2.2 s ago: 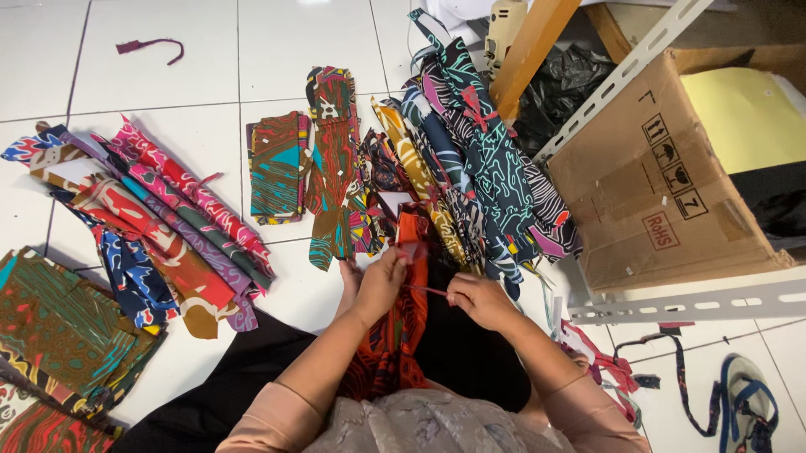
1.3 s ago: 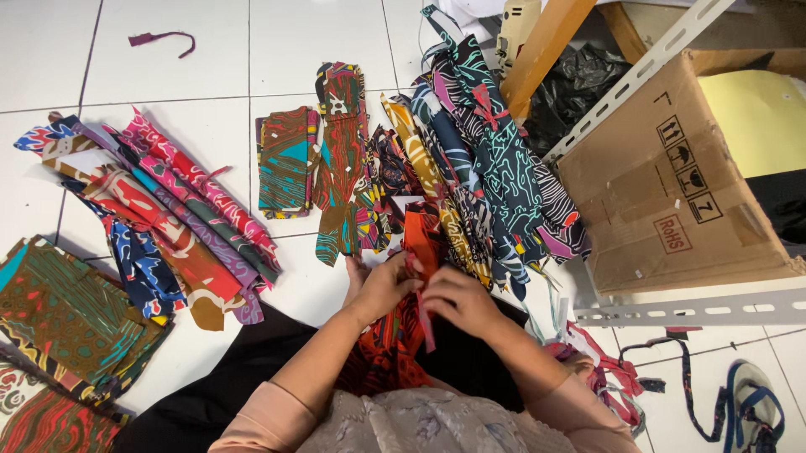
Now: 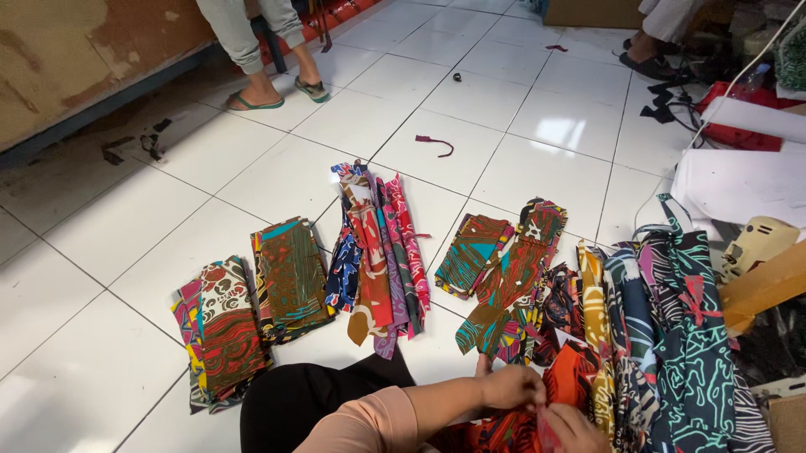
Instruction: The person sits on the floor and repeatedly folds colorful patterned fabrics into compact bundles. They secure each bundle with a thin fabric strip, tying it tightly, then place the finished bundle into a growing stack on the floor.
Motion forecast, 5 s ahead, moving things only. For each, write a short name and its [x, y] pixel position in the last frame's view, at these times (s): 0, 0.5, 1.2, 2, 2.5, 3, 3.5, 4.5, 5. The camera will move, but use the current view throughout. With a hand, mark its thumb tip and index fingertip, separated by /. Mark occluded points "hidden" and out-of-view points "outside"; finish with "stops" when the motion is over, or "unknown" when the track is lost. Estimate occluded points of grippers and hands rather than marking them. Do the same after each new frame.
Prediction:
orange-red patterned fabric bundle: [548, 403] [511, 354] [378, 307] [383, 242] stops
pink fabric tie strip: [545, 422] [535, 352] [371, 276] [394, 229] stops
large brown and teal fabric: [290, 277] [290, 277] [290, 277] [303, 276] [326, 285] [382, 337] [375, 340] [353, 383] [340, 389]
red, brown and white fabric: [229, 327] [229, 327] [229, 327] [229, 327] [229, 327] [238, 322] [215, 309] [309, 386] [294, 380]
left hand: [540, 399]/[541, 401] [491, 318]/[487, 317] [321, 280]/[316, 271] [284, 290]/[269, 296] [291, 293]/[287, 277] [252, 335]/[243, 334] [188, 325]/[193, 313] [282, 357]/[250, 318] unknown
right hand: [551, 426]/[538, 409] [506, 387]/[535, 347] [382, 328]/[390, 299] [371, 296]/[374, 262] [366, 289]/[340, 307] [377, 323]/[369, 325] [366, 315]/[357, 324] [332, 408]/[326, 407] [448, 262]/[452, 264]

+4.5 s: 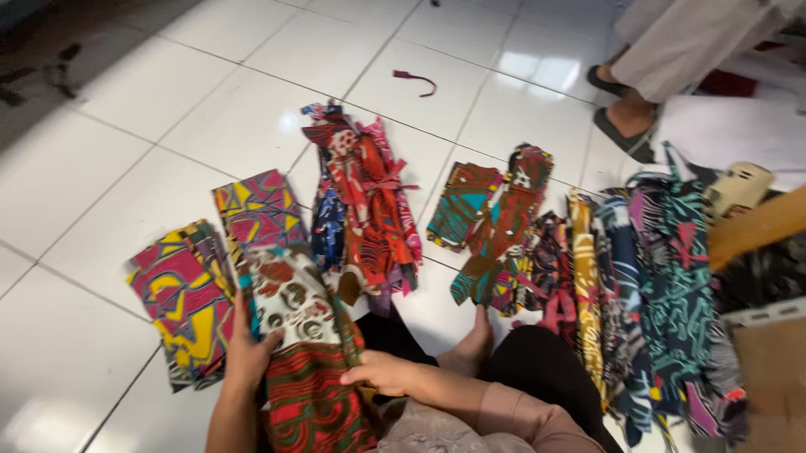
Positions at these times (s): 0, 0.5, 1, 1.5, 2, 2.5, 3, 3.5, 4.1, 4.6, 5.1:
large brown and teal fabric: [353, 346] [338, 348] [325, 350] [329, 362] [334, 376] [317, 368] [315, 344] [315, 344] [315, 344] [315, 344] hidden
red, brown and white fabric: [306, 352] [289, 338] [276, 327] [284, 409] hidden hidden hidden hidden hidden hidden hidden
small brown and teal fabric: [462, 205] [466, 203] [474, 196] [298, 316] [280, 378] [283, 356] hidden hidden hidden [279, 384] hidden
long brown patterned fabric: [504, 226] [504, 226] [504, 226] [504, 226] [504, 226] [507, 234] [510, 230] [519, 212] [497, 262] [415, 295] [295, 406]
right hand: [343, 377]/[335, 377] [446, 219]/[449, 220] [459, 207]/[457, 211] [319, 375]/[324, 373] [410, 273]/[417, 269] [501, 261]/[501, 249] [492, 253]/[498, 246] [502, 259]/[497, 243] [549, 265]/[531, 257] [416, 243]/[407, 204] [288, 353]/[278, 318]

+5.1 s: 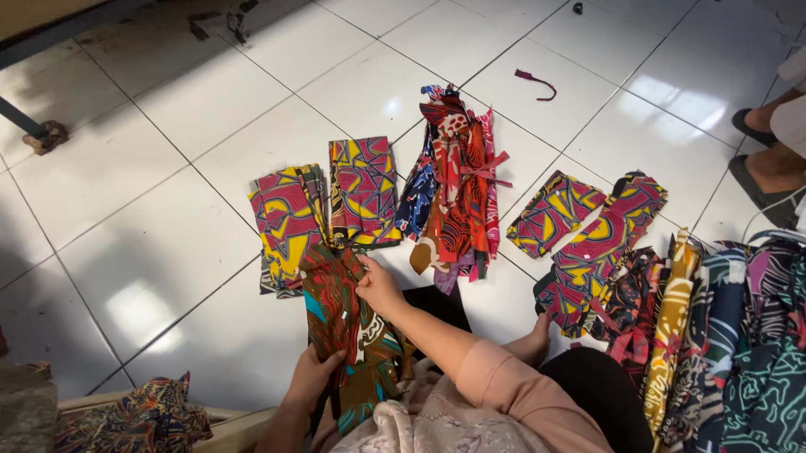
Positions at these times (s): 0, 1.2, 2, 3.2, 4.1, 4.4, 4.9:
large brown and teal fabric: hidden [450, 319] [578, 358] [578, 358] [578, 358] [392, 369] [373, 316]
long brown patterned fabric: [353, 333] [402, 295] [424, 312] [424, 312] [424, 312] [345, 335] [342, 300]
pink fabric tie strip: hidden [604, 332] [602, 315] [657, 340] [547, 409] [600, 419] [600, 419]
left hand: [343, 349]/[342, 340] [411, 283]/[407, 268] [507, 336]/[509, 313] [426, 306]/[423, 284] [461, 315]/[451, 284] [292, 273]/[302, 287] [313, 256]/[315, 247]
right hand: [358, 288]/[360, 256] [642, 314]/[638, 316] [633, 312]/[637, 317] [773, 319]/[768, 309] [627, 410]/[634, 394] [430, 319]/[424, 318] [368, 314]/[372, 283]

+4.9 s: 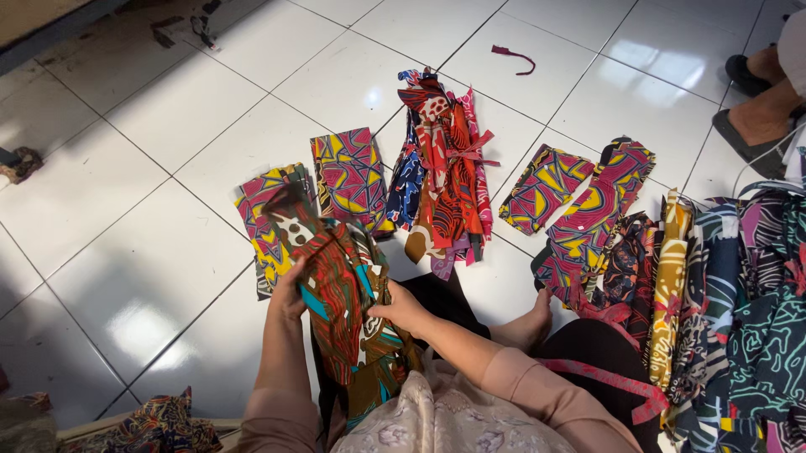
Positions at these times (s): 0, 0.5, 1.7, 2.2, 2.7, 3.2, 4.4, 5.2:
large brown and teal fabric: [371, 315] [348, 310] outside [715, 413] [717, 400] [725, 391] [746, 403] [734, 393]
pink fabric tie strip: [604, 377] [604, 377] [604, 377] [604, 377] [620, 393] [608, 391] [571, 341] [585, 364]
left hand: [308, 262]/[309, 252] [327, 257]/[317, 249] [488, 220]/[518, 230] [587, 364]/[601, 359] [541, 361]/[536, 358] [631, 366]/[635, 379] [627, 387]/[631, 383] [633, 368]/[635, 370]
right hand: [369, 312]/[370, 281] [345, 328]/[333, 295] [553, 409]/[535, 367] [619, 414]/[641, 404] [618, 417]/[647, 391] [613, 413]/[640, 390] [657, 376]/[657, 352] [631, 380]/[642, 373]

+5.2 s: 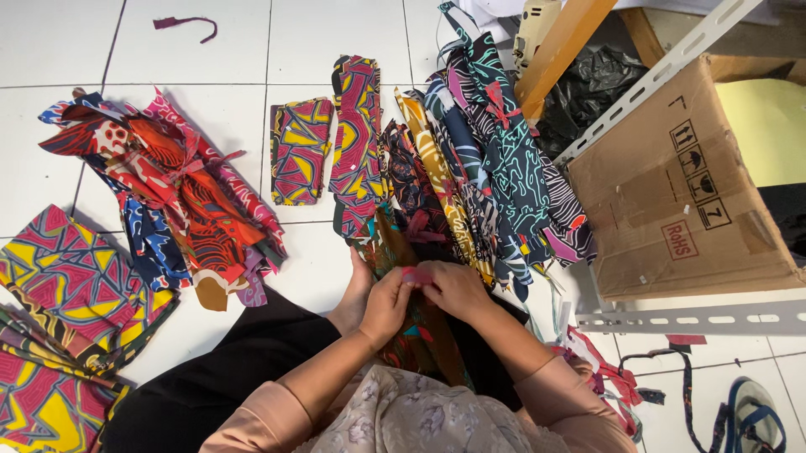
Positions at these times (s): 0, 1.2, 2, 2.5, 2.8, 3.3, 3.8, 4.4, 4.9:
large brown and teal fabric: [413, 308] [411, 294] [407, 305] [399, 306] [402, 302] [404, 301] [402, 296] [399, 303] [396, 297]
pink fabric tie strip: [416, 276] [395, 270] [418, 288] [398, 306] [408, 290] [410, 287] [414, 298] [374, 319] [374, 334]
left hand: [411, 282]/[415, 282] [392, 285]/[392, 271] [422, 290]/[421, 274] [416, 287]/[414, 293] [415, 276]/[416, 284] [402, 272]/[410, 271] [411, 286]/[408, 269] [403, 288]/[407, 273] [408, 291]/[414, 277]
right hand: [422, 287]/[425, 275] [443, 274]/[440, 271] [418, 289]/[425, 285] [423, 285]/[413, 262] [424, 267]/[422, 267] [430, 289]/[430, 287] [411, 288]/[412, 278] [410, 293]/[408, 284] [410, 296]/[414, 284]

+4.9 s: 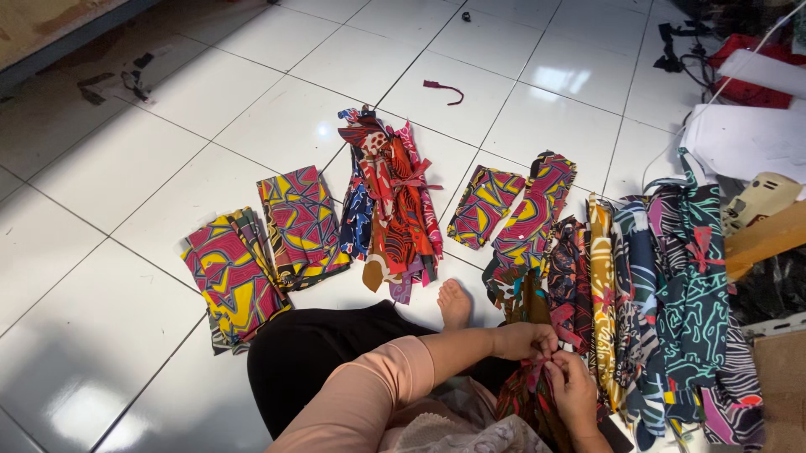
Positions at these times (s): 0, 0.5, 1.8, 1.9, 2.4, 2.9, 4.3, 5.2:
large brown and teal fabric: [529, 359] [536, 363] [479, 340] [479, 335] [478, 327] [475, 324] [474, 323] [482, 289]
pink fabric tie strip: [539, 365] [544, 382] [493, 331] [490, 325] [494, 323] [491, 325] [478, 304] [489, 297]
left hand: [540, 361]/[552, 352] [549, 359]/[556, 353] [487, 319]/[491, 314] [487, 317]/[488, 314] [481, 315]/[486, 308] [485, 316]/[484, 312] [472, 301]/[479, 308] [491, 306]/[495, 299]
right hand: [548, 364]/[557, 356] [554, 385]/[552, 377] [501, 329]/[502, 324] [500, 326]/[502, 322] [497, 324]/[504, 321] [500, 328]/[502, 325] [493, 320]/[495, 308] [499, 293]/[502, 290]

